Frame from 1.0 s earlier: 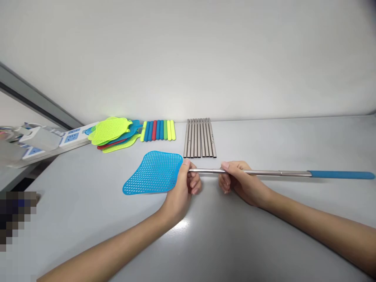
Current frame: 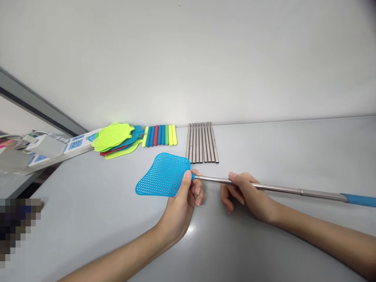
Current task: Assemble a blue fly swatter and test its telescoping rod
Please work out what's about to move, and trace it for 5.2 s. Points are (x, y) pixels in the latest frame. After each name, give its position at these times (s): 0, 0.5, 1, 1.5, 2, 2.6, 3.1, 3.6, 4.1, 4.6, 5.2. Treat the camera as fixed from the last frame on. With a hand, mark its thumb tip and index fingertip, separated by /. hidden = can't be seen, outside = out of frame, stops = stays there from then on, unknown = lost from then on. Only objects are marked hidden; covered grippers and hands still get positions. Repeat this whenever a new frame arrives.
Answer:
blue fly swatter with telescoping metal rod: (221, 180) (221, 180) (222, 182) (223, 184) (221, 180) (215, 175) (215, 177) (217, 181) (220, 190) (226, 202) (220, 189)
left hand: (191, 171)/(201, 177) (192, 173)/(201, 178) (194, 175)/(205, 180) (197, 175)/(208, 181) (192, 176)/(208, 191) (183, 175)/(202, 188) (185, 174)/(204, 189) (189, 174)/(203, 183) (194, 176)/(204, 187) (198, 191)/(211, 197) (196, 179)/(204, 185)
right hand: (228, 175)/(246, 201) (228, 174)/(246, 202) (228, 174)/(244, 206) (227, 175)/(234, 215) (227, 172)/(233, 209) (222, 182)/(212, 192) (227, 177)/(218, 178) (222, 184)/(227, 199) (224, 190)/(229, 205) (226, 201)/(240, 209) (222, 196)/(222, 203)

